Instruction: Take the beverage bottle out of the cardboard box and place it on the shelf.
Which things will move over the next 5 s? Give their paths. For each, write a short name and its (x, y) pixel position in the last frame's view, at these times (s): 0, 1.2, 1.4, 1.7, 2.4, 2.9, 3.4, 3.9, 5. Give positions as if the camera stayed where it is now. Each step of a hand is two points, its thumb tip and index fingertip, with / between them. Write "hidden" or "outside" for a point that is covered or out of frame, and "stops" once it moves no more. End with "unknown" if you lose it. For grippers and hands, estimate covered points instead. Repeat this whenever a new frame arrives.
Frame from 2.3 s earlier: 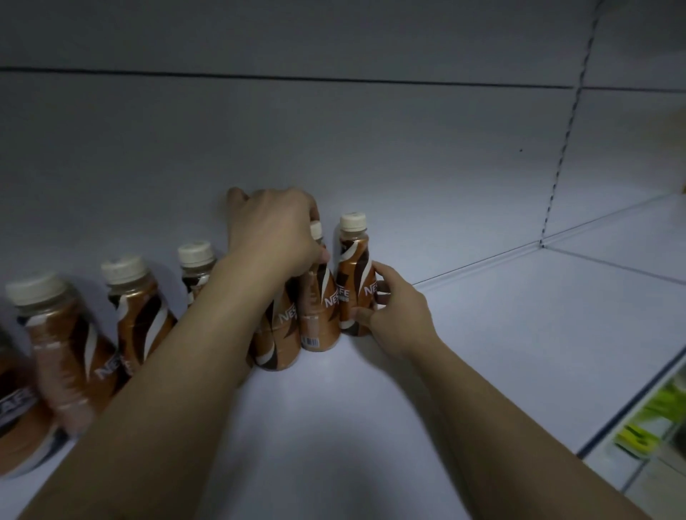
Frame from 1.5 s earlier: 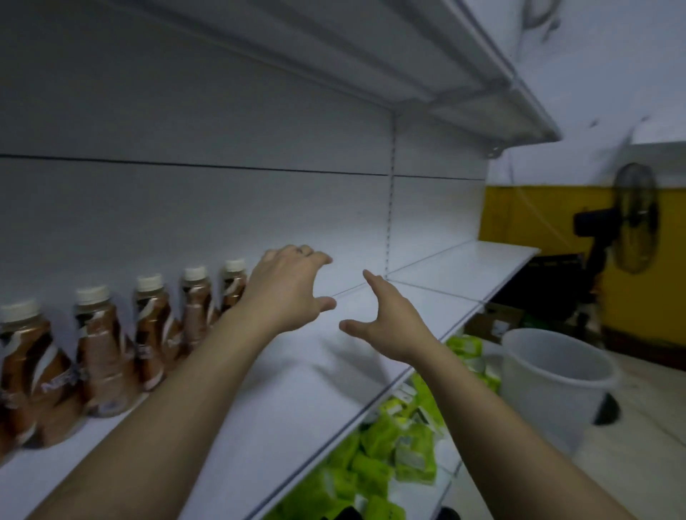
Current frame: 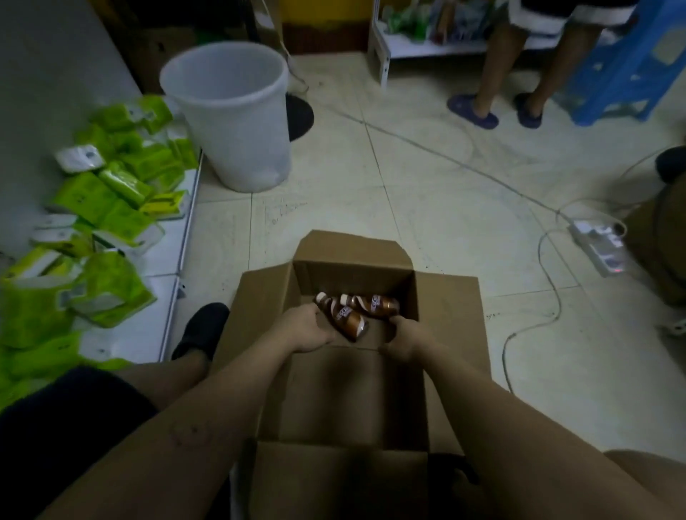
brown Nescafe bottle: (342, 316) (333, 319) (333, 321) (331, 336) (243, 234) hidden hidden hidden hidden
brown Nescafe bottle: (372, 305) (358, 320) (357, 322) (353, 328) (281, 215) hidden hidden hidden hidden
left hand: (339, 334)/(322, 313) (349, 321)/(327, 325) (349, 332)/(327, 328) (343, 352)/(326, 342) (261, 274)/(243, 243) unknown
right hand: (376, 342)/(388, 321) (359, 335)/(380, 322) (354, 343)/(366, 340) (347, 355)/(360, 346) (259, 251)/(284, 221) unknown

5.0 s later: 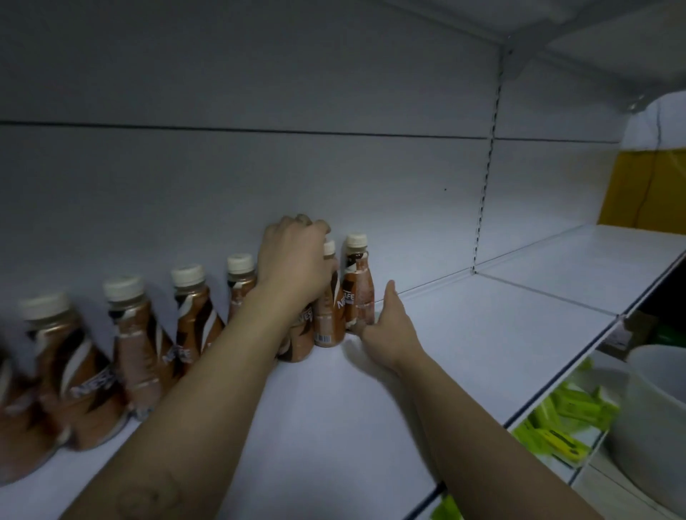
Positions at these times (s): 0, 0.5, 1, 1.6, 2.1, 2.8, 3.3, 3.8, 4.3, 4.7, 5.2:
brown Nescafe bottle: (18, 418) (18, 418) (18, 418) (18, 418) (18, 418) outside outside outside outside stops
left hand: (333, 254)/(325, 227) (39, 348)/(23, 278) outside outside outside (13, 316)/outside outside outside (78, 310)/(54, 271) (73, 301)/(68, 271) (67, 305)/(69, 273)
right hand: (343, 316)/(392, 280) (222, 361)/(241, 302) (18, 430)/(22, 360) (54, 441)/(42, 387) (4, 473)/(5, 392) (41, 421)/(51, 364) (49, 397)/(66, 303) (57, 412)/(78, 303) (37, 415)/(85, 313) (130, 340)/(156, 305) (131, 352)/(139, 315)

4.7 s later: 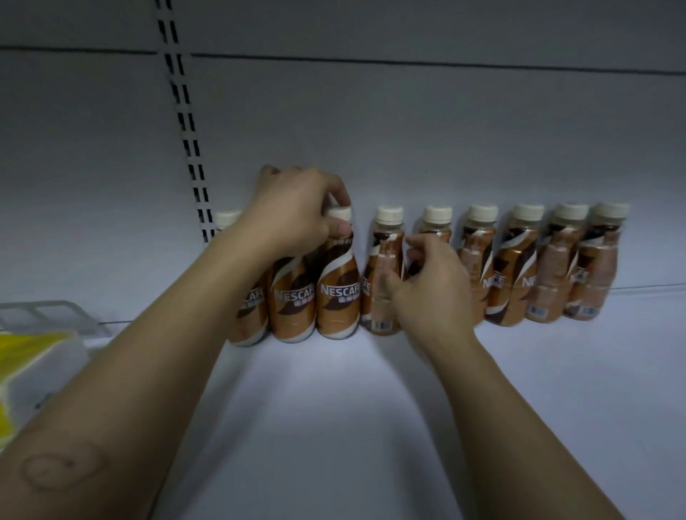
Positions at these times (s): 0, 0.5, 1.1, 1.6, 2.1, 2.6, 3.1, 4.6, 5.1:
brown Nescafe bottle: (339, 277) (339, 276) (346, 261) stops
brown Nescafe bottle: (434, 238) (434, 238) (434, 238) (434, 238) (426, 269) (433, 270) (433, 271) (433, 278) (433, 278)
left hand: (353, 218)/(351, 194) (349, 221)/(352, 195) (408, 221)/(397, 197) (391, 219)/(397, 193) (404, 224)/(397, 189) (399, 225)/(398, 195) (435, 221)/(449, 179) (498, 210)/(484, 177) (502, 229)/(488, 206)
right hand: (385, 261)/(404, 236) (381, 272)/(388, 243) (374, 279)/(401, 234) (430, 260)/(448, 246) (432, 266)/(440, 248) (427, 279)/(444, 240) (429, 280)/(450, 227) (517, 259)/(503, 249) (509, 272)/(493, 260)

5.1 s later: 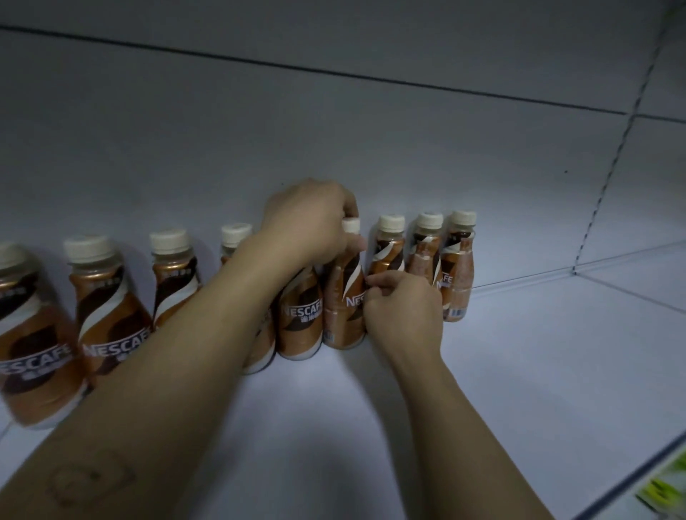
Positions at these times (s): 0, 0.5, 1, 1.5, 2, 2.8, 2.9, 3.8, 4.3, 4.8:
brown Nescafe bottle: (388, 253) (388, 253) (388, 253) (388, 253) (395, 282) (389, 282) (389, 281) (387, 293) stops
brown Nescafe bottle: (424, 255) (424, 255) (424, 255) (424, 255) (424, 255) (420, 272) (419, 272) (420, 275) stops
left hand: (368, 242)/(355, 219) (359, 246)/(364, 208) (361, 243)/(362, 205) (390, 239)/(390, 197) (412, 229)/(388, 210) (396, 224)/(397, 208) (395, 223)/(396, 209) (425, 245)/(431, 184) (437, 252)/(448, 205) (437, 256)/(449, 204)
right hand: (379, 286)/(366, 274) (349, 288)/(363, 272) (356, 289)/(362, 275) (429, 276)/(422, 258) (409, 284)/(417, 268) (417, 286)/(437, 259) (417, 285)/(437, 260) (447, 292)/(447, 275) (444, 276)/(476, 265) (441, 281)/(450, 274)

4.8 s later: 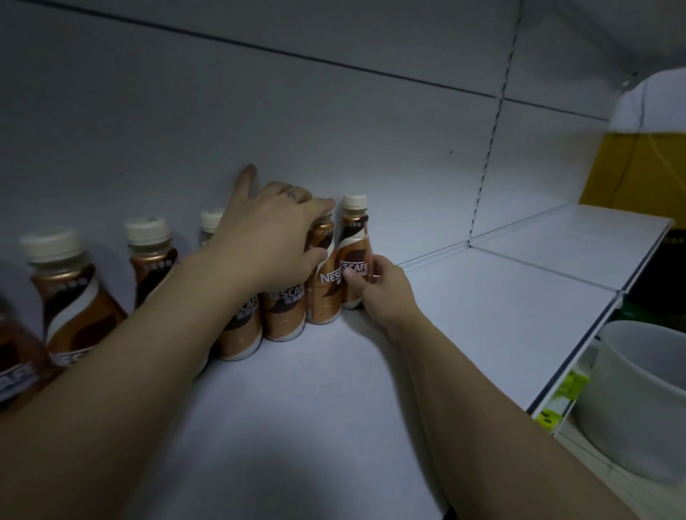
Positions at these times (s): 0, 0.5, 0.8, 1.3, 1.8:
left hand: (331, 244)/(338, 188) (327, 247)/(337, 188) (315, 244)/(336, 190) (334, 204)/(323, 186) (324, 212)/(327, 191)
right hand: (344, 269)/(354, 260) (362, 269)/(364, 256) (357, 283)/(364, 262) stops

